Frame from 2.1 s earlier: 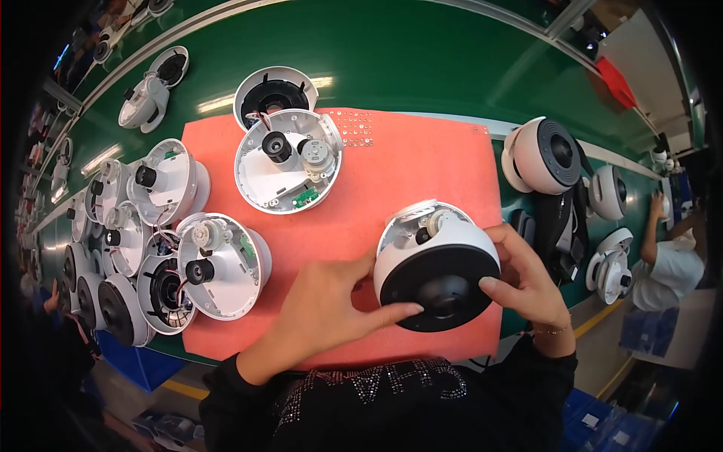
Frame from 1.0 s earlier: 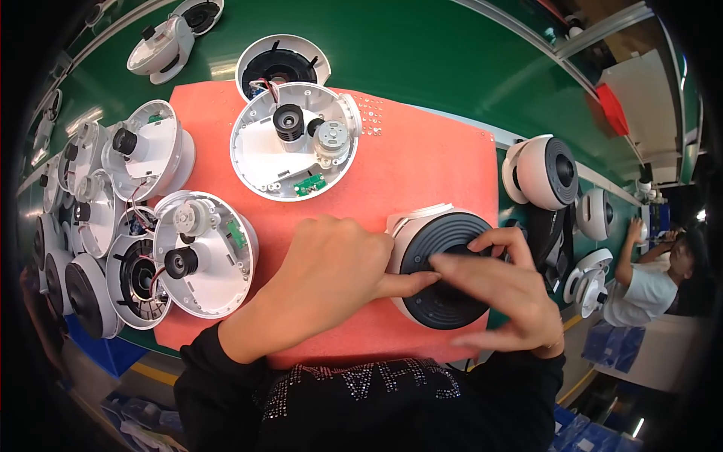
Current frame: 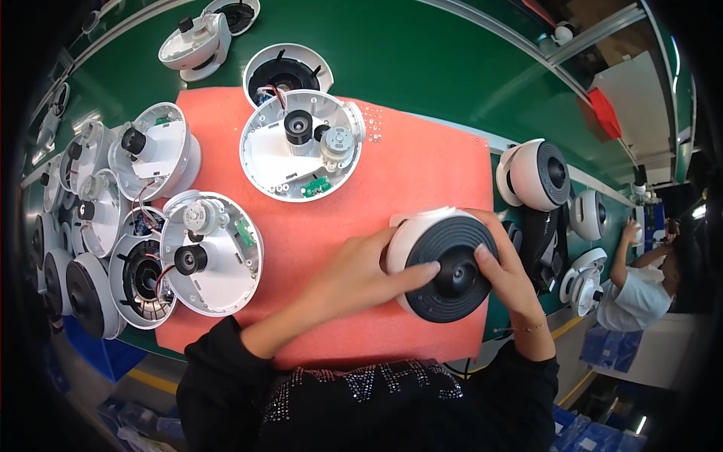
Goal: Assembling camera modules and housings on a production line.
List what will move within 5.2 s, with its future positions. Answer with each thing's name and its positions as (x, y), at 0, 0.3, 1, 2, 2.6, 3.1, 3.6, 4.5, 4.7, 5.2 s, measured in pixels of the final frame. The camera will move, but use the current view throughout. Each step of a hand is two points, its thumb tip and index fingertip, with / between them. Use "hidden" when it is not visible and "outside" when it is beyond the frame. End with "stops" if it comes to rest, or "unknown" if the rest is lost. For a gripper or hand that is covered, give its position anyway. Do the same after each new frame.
white dome camera with black face: (443, 264) (446, 242) (486, 91) (457, 65) (579, 125) stops
white dome camera with black face: (300, 138) (300, 138) (300, 138) (300, 138) (343, 162) (447, 223) (455, 317) (451, 301) (449, 297) (437, 283)
left hand: (433, 272)/(414, 236) (443, 301)/(424, 209) (307, 91)/(383, 43) (401, 187)/(408, 185) (298, 196)/(305, 186) (337, 165)/(365, 166) (508, 216)/(487, 190) (405, 334)/(380, 299) (398, 327)/(365, 304) (389, 300)/(344, 289)
right hand: (468, 255)/(463, 217) (459, 285)/(477, 203) (461, 189)/(545, 73) (481, 68)/(472, 67) (457, 153)/(469, 107) (523, 244)/(536, 248) (453, 388)/(449, 360) (475, 304)/(474, 263) (468, 289)/(472, 258) (462, 236)/(470, 248)

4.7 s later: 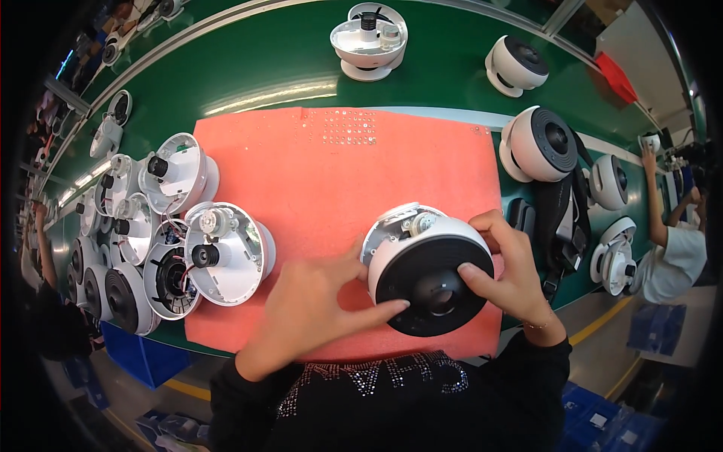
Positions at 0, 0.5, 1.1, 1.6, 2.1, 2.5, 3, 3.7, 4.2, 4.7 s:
white dome camera with black face: (429, 271) (421, 258) (420, 263) (414, 261) (419, 261) (425, 248) (437, 61) (370, 60) (360, 56) (397, 43)
left hand: (393, 309)/(362, 288) (382, 282)/(341, 275) (383, 282)/(338, 273) (381, 281)/(339, 269) (378, 276)/(338, 265) (412, 301)/(380, 204) (336, 118)/(356, 75) (291, 69)/(339, 54) (298, 65)/(327, 64) (327, 68)/(340, 62)
right hand: (460, 266)/(465, 234) (451, 213)/(467, 227) (457, 223)/(469, 231) (444, 331)/(404, 292) (448, 257)/(455, 197) (435, 271)/(453, 196) (425, 151)/(459, 34) (356, 135)/(408, 46) (346, 92)/(399, 48) (427, 21)/(409, 39)

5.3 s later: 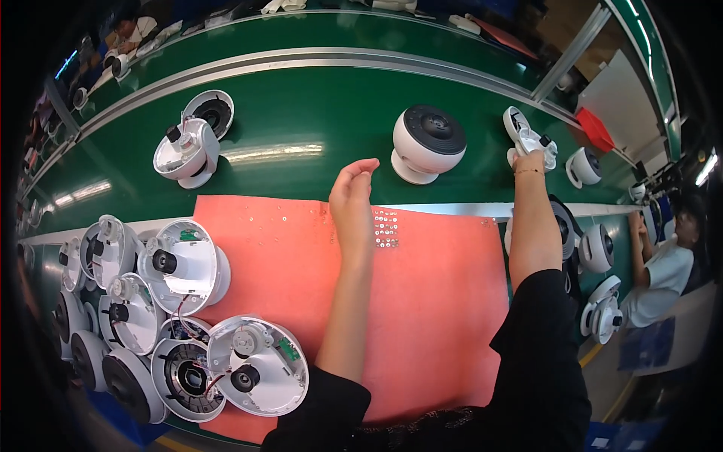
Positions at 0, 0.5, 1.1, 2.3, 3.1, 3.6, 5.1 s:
white dome camera with black face: (531, 142) (517, 74) (446, 284) (464, 330) (462, 333) (462, 332) (474, 184)
left hand: (363, 172)/(374, 164) (401, 166)/(449, 157) (324, 312)/(370, 300) (439, 358)/(414, 327) (442, 354)/(409, 345) (434, 348)/(386, 344) (427, 200)/(420, 154)
right hand: (535, 149)/(533, 169) (548, 94)/(536, 94) (517, 279)/(498, 248) (501, 330)/(490, 291) (492, 316)/(494, 301) (488, 311)/(500, 290) (499, 244)/(521, 136)

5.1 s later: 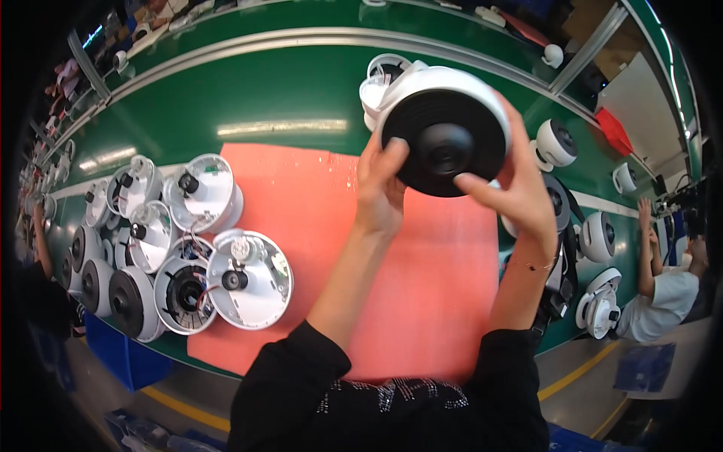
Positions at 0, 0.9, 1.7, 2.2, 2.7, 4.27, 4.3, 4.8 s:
white dome camera with black face: (443, 131) (341, 104) (371, 97) stops
white dome camera with black face: (382, 88) (382, 88) (467, 106) (474, 202) (391, 310) (425, 315) (425, 316) (427, 307)
left hand: (396, 138)/(401, 109) (301, 129)/(321, 115) (370, 135)/(398, 136) (368, 161)/(438, 165) (281, 315)/(325, 291) (388, 354)/(354, 324) (390, 355)/(356, 326) (397, 330)/(351, 318)
right hand: (461, 179)/(487, 92) (368, 99)/(374, 94) (488, 133)/(480, 133) (536, 225)/(515, 213) (431, 343)/(438, 281) (449, 345)/(464, 313) (451, 342)/(465, 315) (455, 280)/(464, 285)

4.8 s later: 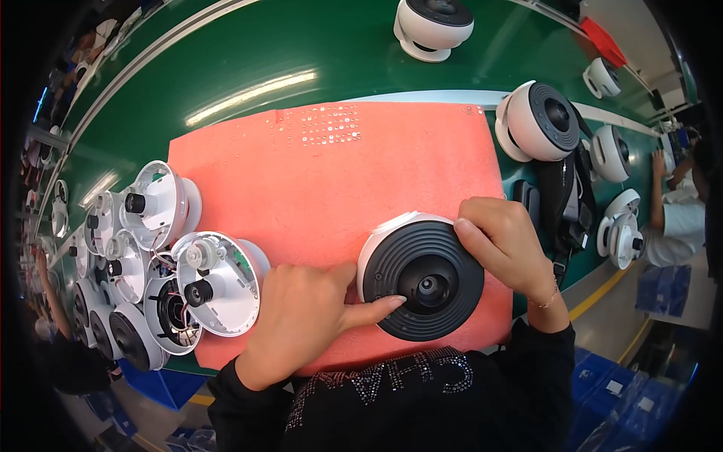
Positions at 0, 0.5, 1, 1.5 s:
white dome camera with black face: (421, 277) (418, 278) (420, 271) (423, 254)
left hand: (393, 304)/(338, 298) (388, 304)/(338, 296) (390, 292)/(352, 272) (413, 322)/(371, 218)
right hand: (454, 231)/(467, 234) (453, 313)/(413, 284) (450, 250)/(463, 188) (429, 309)/(455, 211)

